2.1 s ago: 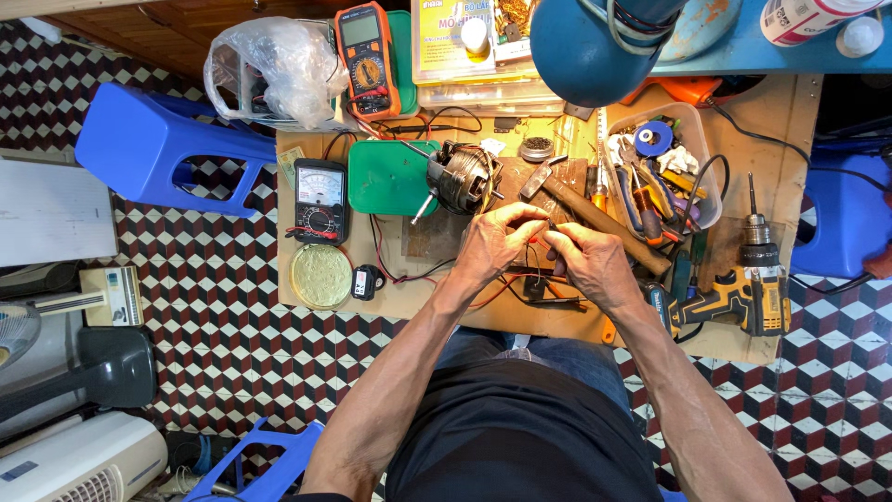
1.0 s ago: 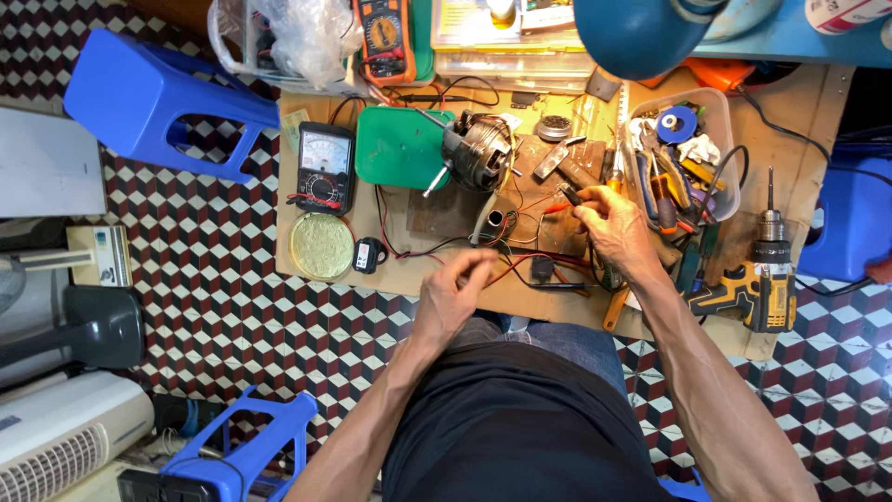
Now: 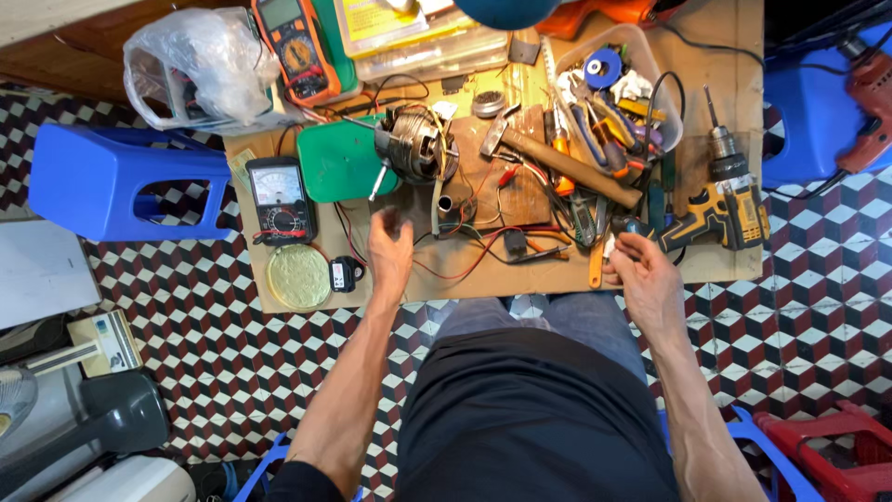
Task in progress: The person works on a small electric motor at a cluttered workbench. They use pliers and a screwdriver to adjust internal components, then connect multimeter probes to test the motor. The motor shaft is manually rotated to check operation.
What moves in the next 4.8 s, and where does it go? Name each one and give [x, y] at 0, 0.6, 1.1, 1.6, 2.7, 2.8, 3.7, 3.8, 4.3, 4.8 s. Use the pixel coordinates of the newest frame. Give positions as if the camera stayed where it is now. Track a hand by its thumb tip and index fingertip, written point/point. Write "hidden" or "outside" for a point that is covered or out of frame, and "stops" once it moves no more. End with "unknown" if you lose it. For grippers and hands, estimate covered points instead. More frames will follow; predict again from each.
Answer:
left hand: [410, 220]/[394, 207] [373, 189]/[361, 192] [489, 68]/[469, 65] [467, 76]/[442, 78] [456, 290]/[451, 296] [473, 293]/[471, 293] [540, 235]/[552, 254] [565, 230]/[575, 248] [634, 241]/[622, 238] [606, 234]/[597, 234]
right hand: [616, 251]/[619, 234] [624, 266]/[622, 256] [607, 254]/[610, 241] [621, 258]/[623, 247] [623, 230]/[618, 213] [631, 231]/[625, 212] [741, 252]/[734, 237] [766, 238]/[757, 224] [812, 196]/[793, 182] [819, 174]/[802, 162]

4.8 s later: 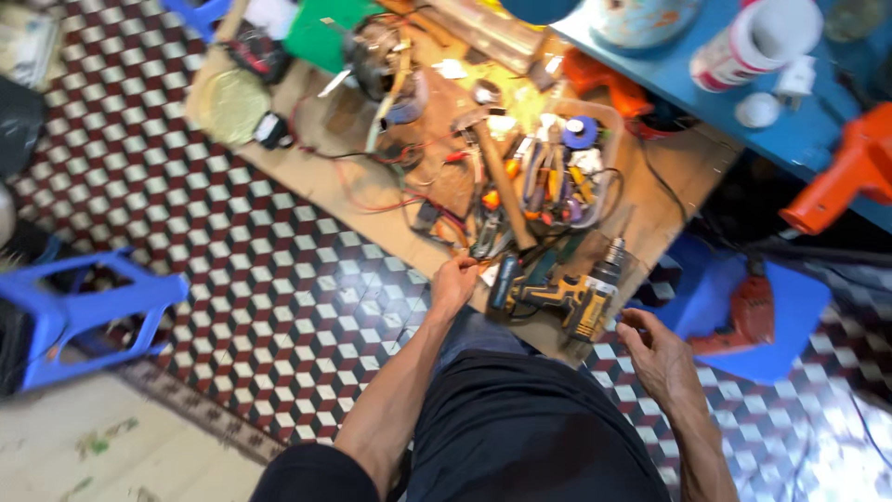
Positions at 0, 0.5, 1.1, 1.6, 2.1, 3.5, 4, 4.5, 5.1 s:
white plug with black cord: [489, 275] [489, 275] [489, 275] [495, 294] [526, 279] [859, 283] [804, 283] [855, 290] outside
yellow and black cordless drill: [571, 296] [571, 296] [552, 317] [579, 321] stops
left hand: [475, 265]/[473, 262] [499, 276]/[495, 274] [514, 331]/[486, 310] [493, 303]/[484, 289] [549, 306]/[535, 281] outside outside outside outside
right hand: [622, 325]/[627, 312] [658, 306]/[655, 297] [537, 266]/[534, 265] [546, 288]/[542, 285] [588, 320]/[594, 278] outside outside outside outside

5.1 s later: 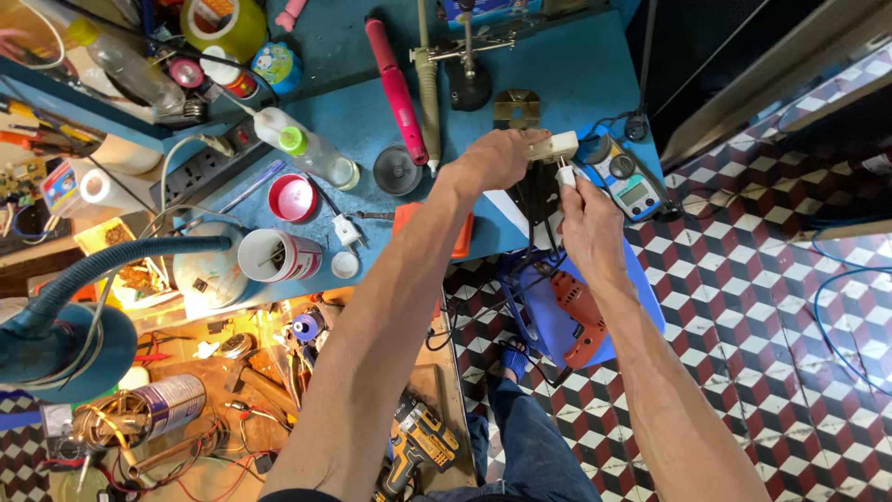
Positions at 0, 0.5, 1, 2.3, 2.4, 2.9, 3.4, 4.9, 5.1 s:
small electric fan motor: [114, 418] [114, 418] [114, 418] [114, 418] [114, 418] [114, 418] [114, 418] [97, 410] [89, 411]
left hand: [519, 154]/[546, 132] [514, 154]/[543, 130] [510, 162]/[541, 136] outside/[376, 462] outside/[368, 493] outside outside [52, 475]/[88, 457] [42, 478]/[82, 458]
right hand: [566, 188]/[562, 189] [560, 182]/[554, 175] [551, 178]/[552, 174] [485, 387]/[488, 358] [461, 409]/[465, 376] outside outside outside outside

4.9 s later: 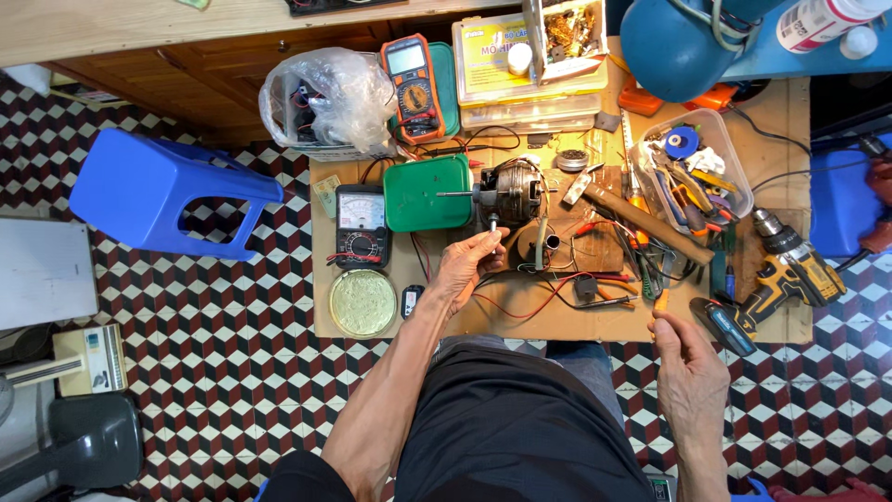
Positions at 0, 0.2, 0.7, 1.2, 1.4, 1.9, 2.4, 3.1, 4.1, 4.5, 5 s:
right hand: [662, 324]/[659, 316] [659, 324]/[657, 315] [661, 328]/[658, 320] [660, 325]/[658, 314] [657, 322]/[655, 312] [657, 317]/[656, 307] [660, 305]/[653, 299] [654, 304]/[649, 294] [592, 321]/[594, 309] stops

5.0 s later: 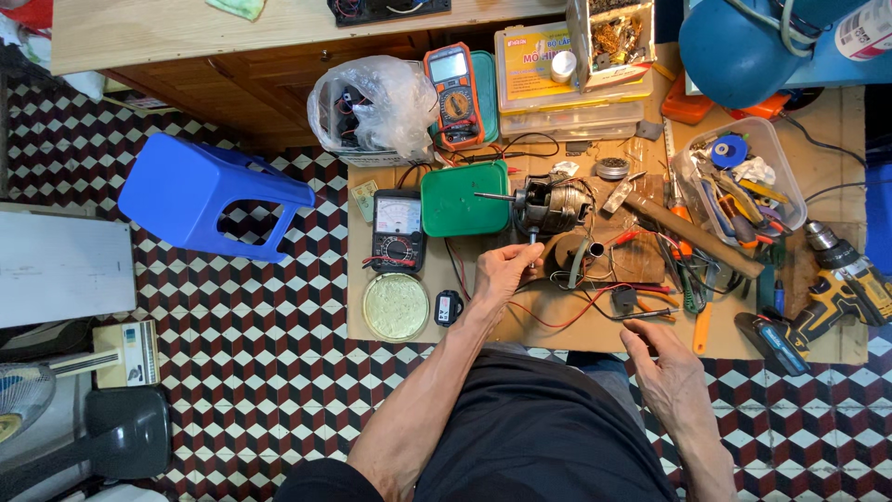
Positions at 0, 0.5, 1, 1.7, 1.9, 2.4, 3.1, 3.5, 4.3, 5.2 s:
left hand: [537, 247]/[539, 254] [535, 247]/[537, 253] [505, 210]/[497, 208] [493, 195]/[491, 196] [490, 196]/[489, 196] [490, 196]/[489, 197] [486, 209]/[485, 213] [489, 239]/[487, 245] [500, 279]/[501, 285] outside
right hand: [628, 336]/[630, 325] [624, 336]/[626, 327] [627, 340]/[628, 331] [631, 342]/[630, 334] [631, 342]/[630, 334] [632, 343]/[631, 334] [637, 345]/[638, 331] [641, 345]/[640, 334] [751, 402]/[743, 386] outside

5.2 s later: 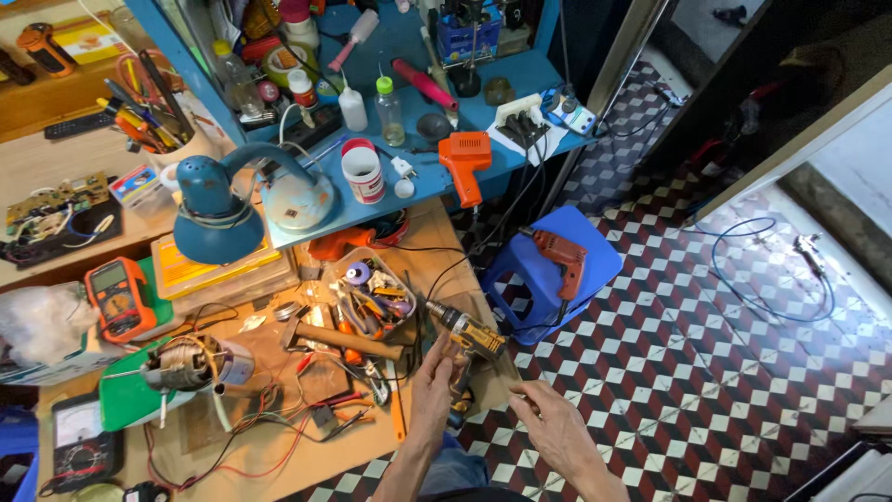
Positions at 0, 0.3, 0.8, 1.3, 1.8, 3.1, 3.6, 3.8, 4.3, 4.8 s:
left hand: [448, 357]/[448, 336] [466, 315]/[468, 303] [440, 299]/[438, 288] [476, 284]/[465, 279] [493, 269]/[485, 268] [595, 162]/[590, 166] [603, 153]/[587, 160] [605, 140]/[593, 144] [618, 132]/[605, 130] [603, 173]/[592, 175]
right hand: [517, 398]/[516, 392] [543, 356]/[542, 353] [513, 283]/[506, 280] [517, 255]/[508, 255] [561, 192]/[554, 187] [573, 105]/[563, 99] [575, 112]/[562, 108] [575, 111]/[565, 106] [571, 115]/[577, 108] [573, 113]/[588, 107]

